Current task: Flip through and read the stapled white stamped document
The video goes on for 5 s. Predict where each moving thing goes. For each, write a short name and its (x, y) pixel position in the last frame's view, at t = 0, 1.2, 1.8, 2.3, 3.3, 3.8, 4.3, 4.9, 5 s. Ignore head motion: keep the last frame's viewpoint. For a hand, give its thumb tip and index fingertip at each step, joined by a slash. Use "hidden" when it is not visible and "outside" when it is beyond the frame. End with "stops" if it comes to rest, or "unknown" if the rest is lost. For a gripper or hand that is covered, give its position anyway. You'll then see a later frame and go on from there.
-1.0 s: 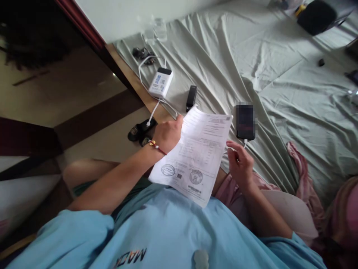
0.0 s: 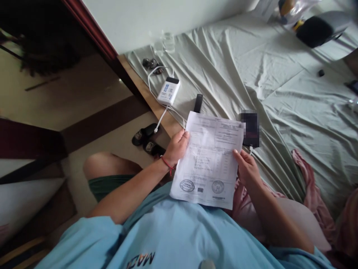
stapled white stamped document: (208, 160) (211, 158) (211, 157) (210, 157) (213, 150) (209, 142) (206, 143) (205, 140) (204, 140)
left hand: (190, 131)/(189, 140) (188, 118)/(187, 122) (186, 118)/(195, 108) (190, 118)/(196, 110) (192, 132)/(187, 140) (184, 131)/(187, 136) unknown
right hand: (233, 150)/(226, 148) (226, 138)/(225, 139) (228, 137)/(226, 138) (228, 138)/(226, 139) (237, 140)/(232, 141) (234, 145)/(232, 150) (231, 147)/(231, 154) (228, 149)/(229, 155) (227, 149)/(229, 154)

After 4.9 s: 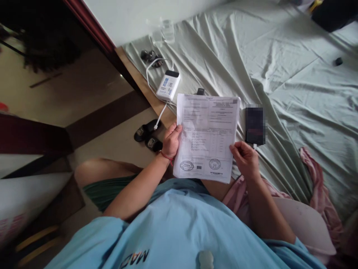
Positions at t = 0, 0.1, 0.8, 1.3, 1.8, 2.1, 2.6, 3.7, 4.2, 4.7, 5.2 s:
stapled white stamped document: (206, 137) (205, 137) (204, 135) (208, 140) (209, 142) (208, 142) (208, 142) (209, 142) stops
left hand: (181, 125)/(185, 124) (181, 124)/(185, 124) (178, 124)/(182, 123) (186, 127)/(185, 135) (185, 127)/(183, 136) (186, 127)/(183, 136) (185, 127)/(182, 136) (186, 127)/(183, 135) (184, 127)/(183, 135) (187, 127)/(186, 133) (185, 126)/(186, 132)
right hand: (230, 147)/(232, 153) (230, 147)/(231, 152) (232, 146)/(232, 151) (234, 144)/(233, 146) (235, 145)/(234, 149) (235, 145)/(234, 149) (235, 146)/(234, 150) (235, 144)/(234, 145) (235, 145)/(234, 147) stops

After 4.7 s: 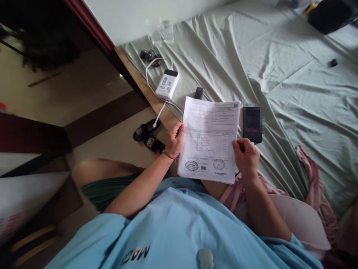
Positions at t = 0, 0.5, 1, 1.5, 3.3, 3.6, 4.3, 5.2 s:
right hand: (234, 142)/(234, 144) (234, 142)/(235, 145) (241, 140)/(240, 142) (240, 140)/(240, 141) (208, 173)/(200, 157) (215, 153)/(210, 151) unknown

